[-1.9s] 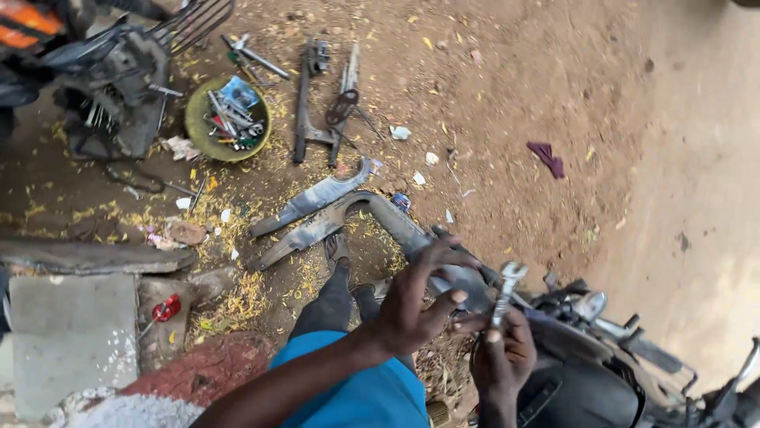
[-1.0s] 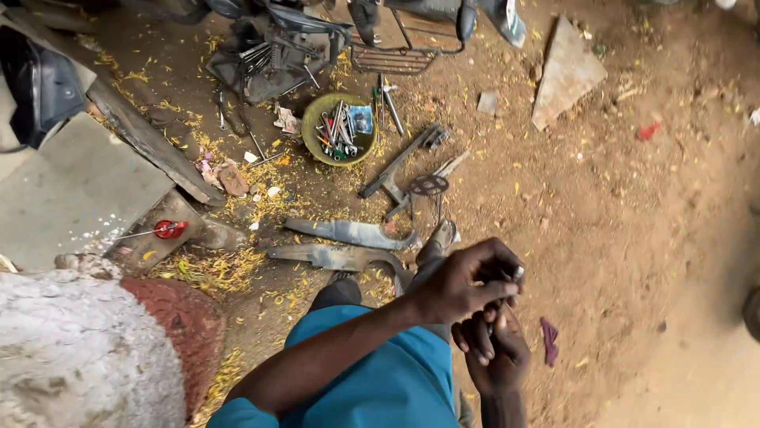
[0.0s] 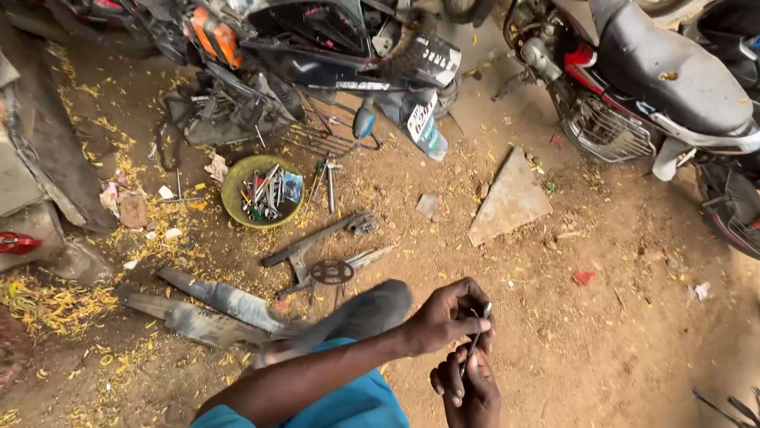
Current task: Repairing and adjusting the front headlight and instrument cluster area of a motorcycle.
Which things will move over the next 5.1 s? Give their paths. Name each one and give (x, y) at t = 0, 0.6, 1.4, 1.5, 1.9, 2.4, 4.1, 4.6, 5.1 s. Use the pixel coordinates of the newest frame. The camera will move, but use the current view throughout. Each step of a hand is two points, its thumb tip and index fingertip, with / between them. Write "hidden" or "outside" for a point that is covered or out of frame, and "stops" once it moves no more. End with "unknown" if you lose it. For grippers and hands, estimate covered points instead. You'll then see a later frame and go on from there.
short shiny open-end wrench: (479, 332) (465, 185) hidden hidden hidden hidden hidden hidden hidden
left hand: (487, 325)/(483, 310) (471, 181)/(470, 174) (430, 66)/(427, 51) (426, 65)/(421, 49) (407, 54)/(401, 50) (371, 118)/(365, 122) unknown
right hand: (479, 356)/(460, 356) (507, 246)/(499, 246) (533, 189)/(529, 195) (528, 178)/(524, 183) (516, 111)/(511, 117) (519, 111)/(515, 116) (492, 150)/(488, 152) (470, 154)/(460, 154) (459, 109)/(456, 102)

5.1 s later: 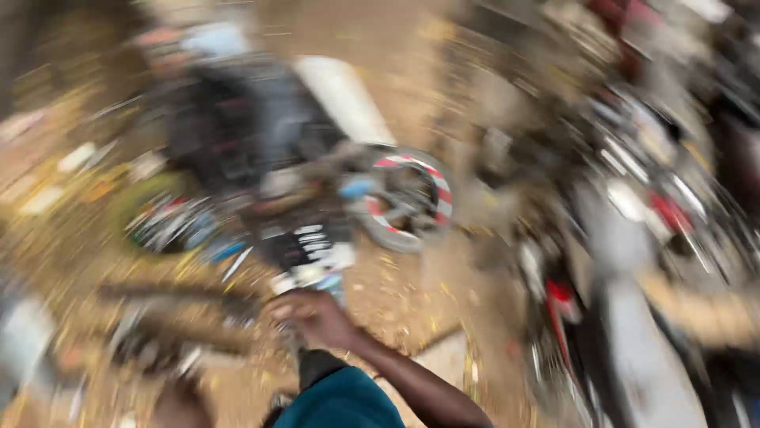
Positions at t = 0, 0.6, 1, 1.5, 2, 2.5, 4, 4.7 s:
short shiny open-end wrench: hidden (161, 369) outside outside outside hidden hidden hidden
left hand: (179, 394)/(184, 400) (169, 390)/(156, 376) outside outside outside unknown
right hand: (284, 320)/(275, 312) (258, 249)/(246, 250) (116, 364)/(112, 368) outside unknown

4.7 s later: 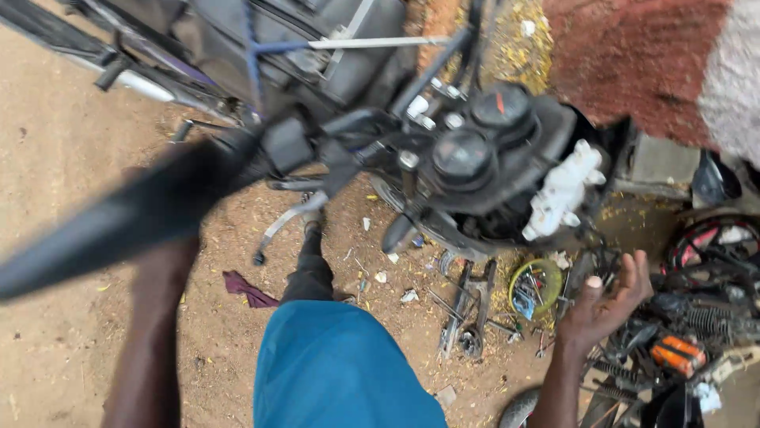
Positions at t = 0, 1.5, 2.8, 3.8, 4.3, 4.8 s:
short shiny open-end wrench: hidden outside (672, 420) (548, 303) (545, 294) (546, 297)
left hand: (189, 189)/(172, 163) outside (671, 424)/(668, 421) (550, 304)/(547, 306) stops
right hand: (595, 276)/(635, 257) outside outside (518, 298)/(514, 296) (519, 277)/(516, 290) (515, 294)/(518, 298)

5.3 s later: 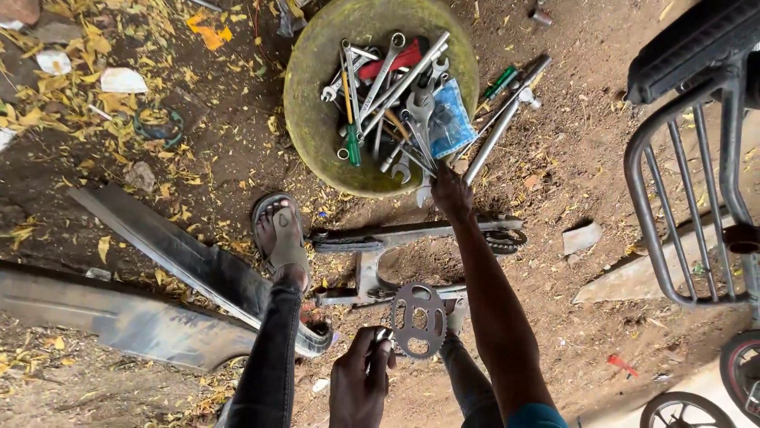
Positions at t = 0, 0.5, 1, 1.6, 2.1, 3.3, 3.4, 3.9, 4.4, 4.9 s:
short shiny open-end wrench: (382, 336) (390, 331) (394, 332) (379, 332) (370, 323) (346, 341) (344, 340) (348, 341) (348, 374) (346, 369)
slim steel open-end wrench: hidden hidden hidden hidden hidden (354, 271) (357, 280) (401, 273) (415, 277) (408, 272)
large dull open-end spanner: (423, 145) (418, 144) (418, 139) hidden hidden (409, 152) stops
left hand: (384, 341)/(389, 341) (393, 339)/(399, 336) (395, 339)/(402, 338) (377, 339)/(384, 333) (370, 328)/(374, 316) (342, 329)/(351, 320) (335, 331)/(345, 323) (337, 334)/(340, 307) (298, 359)/(341, 302) (296, 363)/(340, 298)
right hand: (433, 173)/(437, 166) (433, 165)/(435, 162) (437, 160)/(432, 155) (346, 116)/(336, 96) (356, 128)/(345, 111) (386, 298)/(381, 271) (379, 315)/(369, 286) (402, 313)/(403, 288) (411, 319)/(412, 287) (405, 316)/(410, 276)

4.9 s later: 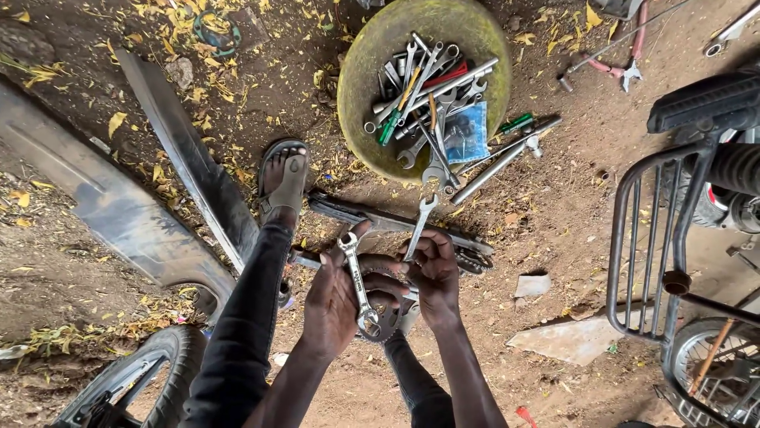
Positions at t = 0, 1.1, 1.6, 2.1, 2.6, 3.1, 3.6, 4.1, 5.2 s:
short shiny open-end wrench: (357, 279) (368, 259) (350, 277) (349, 278) (351, 277) (356, 275) (355, 276) (349, 256) (364, 261)
slim steel open-end wrench: (418, 231) (406, 215) (407, 141) (402, 146) (398, 147) (398, 146) (400, 149) (404, 137) (397, 122)
left hand: (322, 255)/(366, 223) (371, 265)/(385, 264) (294, 257)/(371, 242) (277, 260)/(367, 233) (269, 260)/(367, 233) (275, 257)/(375, 232) (338, 261)/(377, 250) (356, 262)/(370, 260) (372, 268)/(381, 266)
right hand: (402, 269)/(420, 233) (407, 225)/(394, 221) (409, 154)/(402, 151) (407, 160)/(403, 154) (405, 159)/(405, 154) (406, 160)/(404, 152) (409, 165)/(408, 158) (407, 142)/(405, 136) (401, 127)/(403, 120)

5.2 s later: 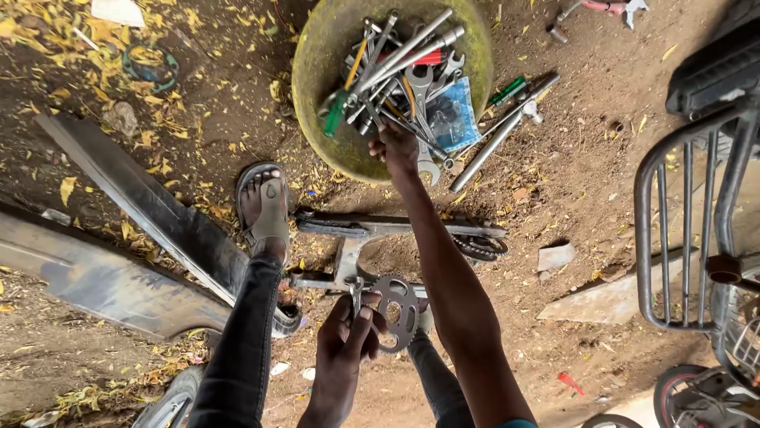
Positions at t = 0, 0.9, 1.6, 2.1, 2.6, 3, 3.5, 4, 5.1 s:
short shiny open-end wrench: (357, 297) (356, 314) (366, 320) (370, 322) (367, 318) (361, 316) (323, 302) (341, 320) (320, 286)
slim steel open-end wrench: (375, 118) (377, 134) (373, 149) (374, 150) (371, 150) (371, 146) (369, 141) (366, 135) hidden
left hand: (367, 307)/(378, 298) (327, 304)/(349, 317) (340, 302)/(391, 291) (337, 306)/(395, 290) (330, 303)/(392, 290) (320, 298)/(384, 288) (293, 284)/(350, 279) (272, 206)/(301, 209) (317, 284)/(342, 276)
right hand: (380, 123)/(381, 114) (391, 146)/(389, 137) (391, 162)/(389, 155) (387, 166)/(386, 156) (380, 161)/(378, 156) (381, 157)/(379, 148) (332, 89)/(324, 72) (365, 57)/(365, 32) (361, 103)/(360, 104)

